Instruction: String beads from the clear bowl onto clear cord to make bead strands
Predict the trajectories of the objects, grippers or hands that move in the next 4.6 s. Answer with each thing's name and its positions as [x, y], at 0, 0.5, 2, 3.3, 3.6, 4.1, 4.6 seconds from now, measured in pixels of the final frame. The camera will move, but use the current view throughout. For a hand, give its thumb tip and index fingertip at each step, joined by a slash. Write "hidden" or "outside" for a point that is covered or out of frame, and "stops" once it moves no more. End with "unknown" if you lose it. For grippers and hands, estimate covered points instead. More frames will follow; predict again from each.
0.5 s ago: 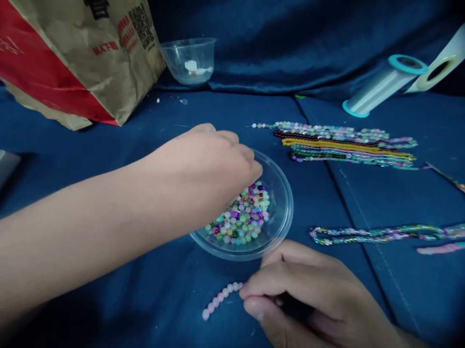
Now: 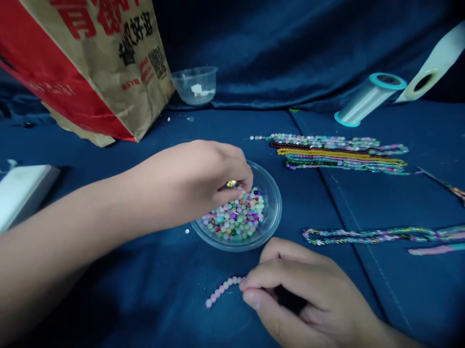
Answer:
pink bead strand on clear cord: [223, 287] [224, 297] [228, 292] stops
pale whitish bead: [242, 192] [225, 231] [227, 227] [227, 254] [227, 255] [228, 258] [228, 259]
left hand: [241, 191]/[243, 195] [229, 234]/[227, 234] [225, 229]/[227, 225] [230, 259]/[224, 248] [230, 263]/[225, 249] [229, 264]/[222, 255] [230, 263]/[224, 255]
right hand: [251, 287]/[240, 298] [256, 281]/[245, 302] [259, 272]/[249, 290] [257, 270]/[252, 288] [259, 271]/[253, 291] [258, 270]/[252, 291] [257, 275]/[248, 293]

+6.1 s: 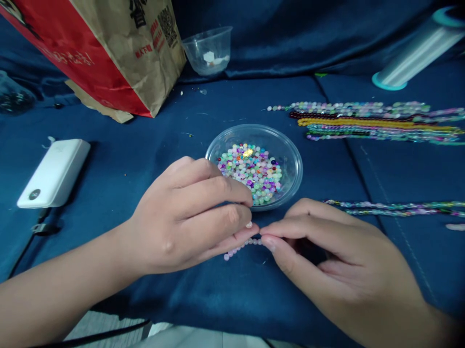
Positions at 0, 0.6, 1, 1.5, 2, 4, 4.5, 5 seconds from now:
pink bead strand on clear cord: [248, 242] hidden hidden hidden [243, 247] [247, 238] [243, 238] [238, 234]
pale whitish bead: [249, 224] [252, 239] [254, 250] [253, 246] [234, 275] hidden [227, 241] [222, 235]
left hand: [250, 228]/[244, 220] [256, 247]/[251, 239] [255, 254]/[254, 239] [255, 248]/[249, 238] unknown
right hand: [275, 234]/[263, 249] [271, 240]/[257, 256] [266, 245]/[258, 264] [263, 248]/[255, 266] [252, 270]/[235, 284] [268, 252]/[259, 258] [270, 248]/[260, 254] [272, 242]/[255, 249]

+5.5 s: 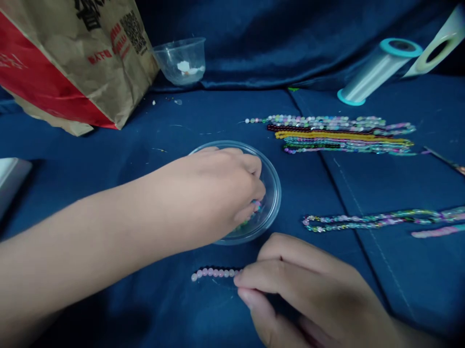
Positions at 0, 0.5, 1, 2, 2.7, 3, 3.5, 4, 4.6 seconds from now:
pink bead strand on clear cord: [216, 273] [214, 274] [213, 275] [214, 275] [215, 278] [217, 286] [220, 290] [221, 289] [202, 284]
bright pink bead: hidden hidden hidden hidden [212, 222] [204, 267] [212, 266] [214, 271] [226, 297]
left hand: [253, 205]/[244, 210] [246, 202]/[245, 208] [246, 205]/[248, 212] [250, 203]/[244, 211] [211, 227]/[215, 223] [204, 278]/[204, 272] [213, 279]/[214, 271] [212, 281]/[216, 273] [222, 307]/[233, 303]
right hand: [259, 286]/[237, 299] [236, 294]/[229, 292] [257, 284]/[236, 298] [261, 278]/[237, 290] [261, 273]/[243, 287] [253, 276]/[236, 292] [257, 281]/[238, 300] [256, 282]/[238, 299] [250, 289]/[237, 311]

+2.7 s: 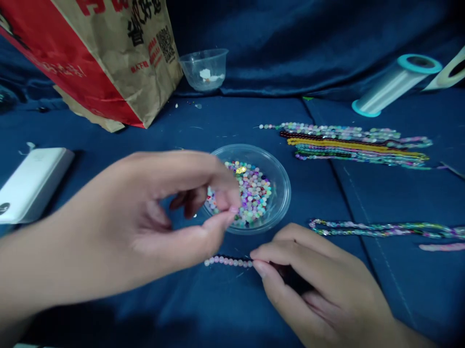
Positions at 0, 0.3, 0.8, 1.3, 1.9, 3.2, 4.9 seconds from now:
pink bead strand on clear cord: [230, 261] [232, 267] [235, 270] [235, 270] [218, 265] [237, 269] hidden
bright pink bead: [234, 210] [221, 250] [228, 250] [230, 254] [240, 276] hidden hidden
left hand: [234, 214]/[237, 211] [221, 258]/[220, 255] [229, 260]/[229, 255] [227, 262]/[231, 256] [235, 284]/[246, 280] [226, 297]/[236, 295] [228, 195]/[231, 196]
right hand: [270, 261]/[254, 270] [263, 262]/[248, 273] [267, 266]/[250, 279] [266, 267]/[249, 279] [260, 274]/[247, 290] [246, 297]/[231, 298] unknown

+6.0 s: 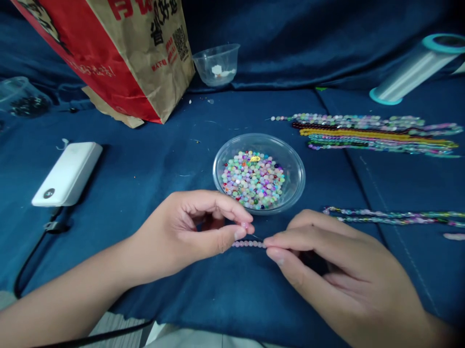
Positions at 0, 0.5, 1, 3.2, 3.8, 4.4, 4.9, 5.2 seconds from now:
pink bead: [245, 225] [247, 228] [251, 237] [224, 253] [220, 255] [221, 256] hidden hidden
pale pink bead: hidden hidden hidden hidden [240, 225] [247, 237] [251, 245] [251, 257]
left hand: [247, 233]/[252, 227] [247, 237]/[257, 229] [250, 245]/[259, 238] [247, 184]/[250, 186] [243, 233]/[249, 224] [246, 243]/[251, 239] [250, 254]/[258, 245] [251, 269]/[255, 264]
right hand: [278, 245]/[264, 255] [277, 242]/[265, 256] [275, 242]/[263, 256] [273, 251]/[258, 262] [268, 253]/[254, 266] [265, 253]/[251, 266] [263, 251]/[252, 267] [263, 255]/[252, 273]

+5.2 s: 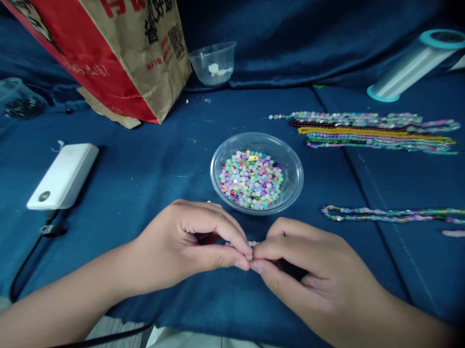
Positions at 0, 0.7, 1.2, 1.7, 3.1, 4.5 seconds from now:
pink bead strand on clear cord: [251, 244] [250, 243] [250, 242] [241, 243] [240, 239] [246, 242]
pale pink bead: [249, 257] [251, 267] hidden hidden [221, 258] [221, 262]
left hand: [249, 269]/[253, 265] [251, 277]/[255, 271] [250, 270]/[253, 271] [236, 291]/[230, 287] [238, 157]/[241, 158] [242, 241]/[249, 231]
right hand: [262, 255]/[251, 273] [265, 255]/[261, 283] [263, 256]/[259, 281] [257, 266]/[235, 259] [267, 251]/[253, 264] [267, 243]/[254, 257]

